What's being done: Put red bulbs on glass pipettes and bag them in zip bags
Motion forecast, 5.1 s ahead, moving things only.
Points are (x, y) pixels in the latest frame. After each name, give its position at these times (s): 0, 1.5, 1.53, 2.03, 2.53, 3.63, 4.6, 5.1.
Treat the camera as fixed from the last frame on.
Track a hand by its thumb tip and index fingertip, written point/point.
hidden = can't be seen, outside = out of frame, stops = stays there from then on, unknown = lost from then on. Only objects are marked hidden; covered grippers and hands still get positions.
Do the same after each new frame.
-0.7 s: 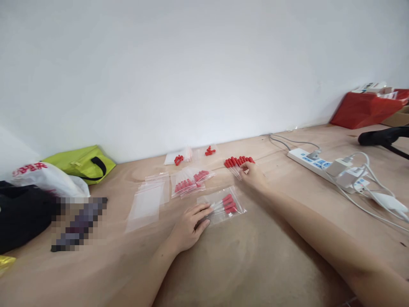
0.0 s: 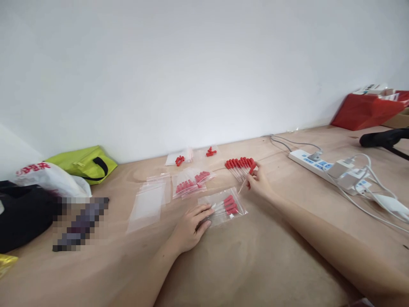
clear zip bag: (222, 207) (222, 206) (222, 206) (234, 193) (218, 172) stops
clear zip bag: (146, 208) (146, 208) (146, 208) (146, 208) (146, 202) (221, 207) (221, 211) (221, 212)
glass pipette with red bulb: hidden hidden hidden hidden hidden (239, 165) (248, 189) (248, 191)
left hand: (208, 221)/(215, 212) (208, 221)/(215, 210) (208, 221)/(215, 210) (180, 200)/(179, 193) (153, 204)/(145, 204) (209, 226)/(214, 215) stops

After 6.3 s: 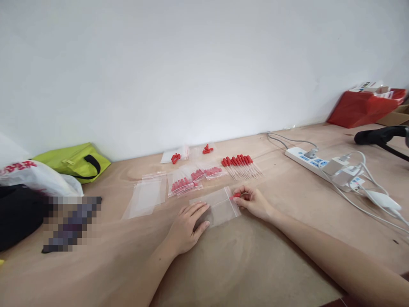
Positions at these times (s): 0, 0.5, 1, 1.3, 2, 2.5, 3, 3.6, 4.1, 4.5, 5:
glass pipette with red bulb: (227, 200) (217, 209) (219, 209) (219, 209) (219, 209) (219, 209) (219, 209) (219, 209) (219, 209) (219, 209) hidden
glass pipette with red bulb: hidden hidden hidden (237, 164) (245, 178) (241, 183) (219, 202) (218, 206) (218, 206) (218, 206) hidden
glass pipette with red bulb: hidden hidden hidden hidden hidden hidden hidden (233, 165) (242, 175) (240, 183) (221, 202)
left hand: (206, 222)/(210, 207) (207, 222)/(211, 208) (202, 218)/(207, 213) (204, 220)/(208, 212) (204, 220)/(209, 209) (204, 220)/(207, 206) (204, 220)/(208, 205) (203, 221)/(202, 219) (204, 221)/(207, 212) (204, 220)/(207, 209) (204, 220)/(206, 207)
right hand: (233, 199)/(236, 195) (226, 207)/(220, 207) (232, 199)/(234, 202) (232, 167)/(233, 167) (243, 175)/(247, 163) (240, 178)/(247, 176) (227, 198)/(226, 201) (229, 169)/(230, 166) (239, 174)/(246, 159) (239, 179)/(244, 173) (227, 197)/(229, 196)

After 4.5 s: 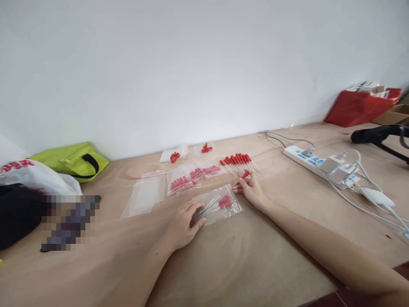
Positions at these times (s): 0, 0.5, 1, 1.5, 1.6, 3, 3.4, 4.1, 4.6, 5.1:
glass pipette with red bulb: (238, 182) (219, 200) (216, 200) hidden hidden hidden hidden hidden hidden hidden
glass pipette with red bulb: hidden hidden (229, 167) (240, 168) (244, 173) (229, 196) (217, 201) hidden hidden hidden
glass pipette with red bulb: hidden hidden hidden hidden hidden hidden hidden hidden (237, 164) (244, 178)
left hand: (203, 218)/(206, 207) (203, 218)/(205, 205) (203, 218)/(209, 207) (202, 219)/(214, 216) (202, 219)/(214, 215) (204, 218)/(208, 204) (204, 218)/(208, 204) (203, 220)/(210, 220) (202, 221)/(212, 215) (202, 221)/(212, 214)
right hand: (237, 178)/(242, 171) (225, 195)/(228, 194) (231, 171)/(230, 169) (236, 172)/(238, 156) (241, 175)/(247, 157) (231, 195)/(239, 191) (229, 201)/(232, 203) (238, 182)/(238, 185) (231, 163)/(237, 166) (241, 178)/(246, 164)

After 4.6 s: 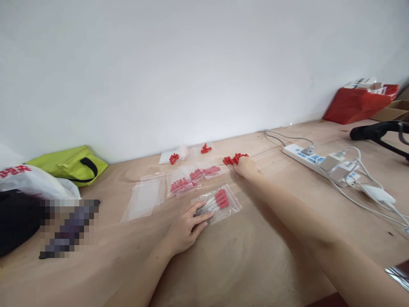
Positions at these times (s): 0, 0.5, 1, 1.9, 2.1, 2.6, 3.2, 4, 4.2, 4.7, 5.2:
clear zip bag: (216, 204) (216, 204) (216, 204) (214, 205) (214, 205) (217, 206) (235, 191) (221, 168) stops
clear zip bag: (144, 198) (144, 198) (144, 198) (144, 198) (144, 198) (144, 198) (144, 198) (146, 193) (141, 186) (220, 213) (216, 205)
glass pipette with red bulb: (237, 164) (245, 178) (241, 189) (218, 207) (218, 207) hidden hidden hidden hidden hidden hidden
left hand: (204, 223)/(214, 216) (204, 223)/(214, 215) (204, 223)/(214, 215) (204, 221)/(213, 211) (203, 221)/(213, 210) (204, 224)/(212, 210) (168, 197)/(167, 189) (142, 204)/(143, 210) (138, 196)/(140, 195) (206, 225)/(212, 211) (208, 224)/(212, 209)
right hand: (231, 163)/(237, 166) (241, 178)/(246, 164) (239, 185)/(244, 178) (229, 206)/(229, 207) (228, 201)/(231, 204) (230, 202)/(234, 193) (246, 180)/(242, 182) (233, 170)/(234, 173) (237, 171)/(238, 172) (240, 171)/(240, 171) (256, 158)/(255, 164)

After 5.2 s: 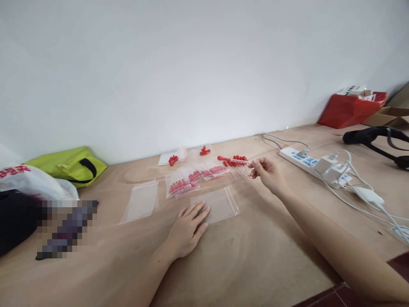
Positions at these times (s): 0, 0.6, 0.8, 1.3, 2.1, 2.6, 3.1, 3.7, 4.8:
glass pipette with red bulb: (233, 160) (230, 196) (239, 184) (247, 187) (226, 202) (218, 206) (220, 207) stops
glass pipette with red bulb: hidden hidden hidden hidden hidden hidden hidden (233, 164) (226, 197)
right hand: (253, 160)/(252, 166) (226, 192)/(226, 193) (237, 181)/(232, 183) (247, 189)/(242, 189) (237, 200)/(238, 196) (231, 201)/(230, 196) (234, 201)/(233, 201) (233, 173)/(232, 164) (232, 191)/(237, 189)

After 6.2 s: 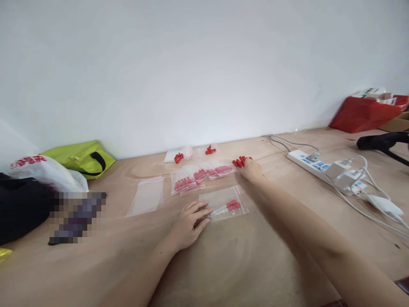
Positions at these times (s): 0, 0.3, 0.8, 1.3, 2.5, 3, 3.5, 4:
glass pipette with red bulb: (247, 165) (246, 163) (249, 184) (226, 203) stops
glass pipette with red bulb: hidden hidden hidden hidden (250, 165) (251, 160) (251, 180) (248, 187)
right hand: (241, 166)/(242, 168) (239, 164)/(245, 159) (247, 181)/(254, 174) (233, 199)/(238, 197) (240, 165)/(244, 169) (249, 170)/(251, 170) (245, 182)/(253, 176) (242, 187)/(254, 181)

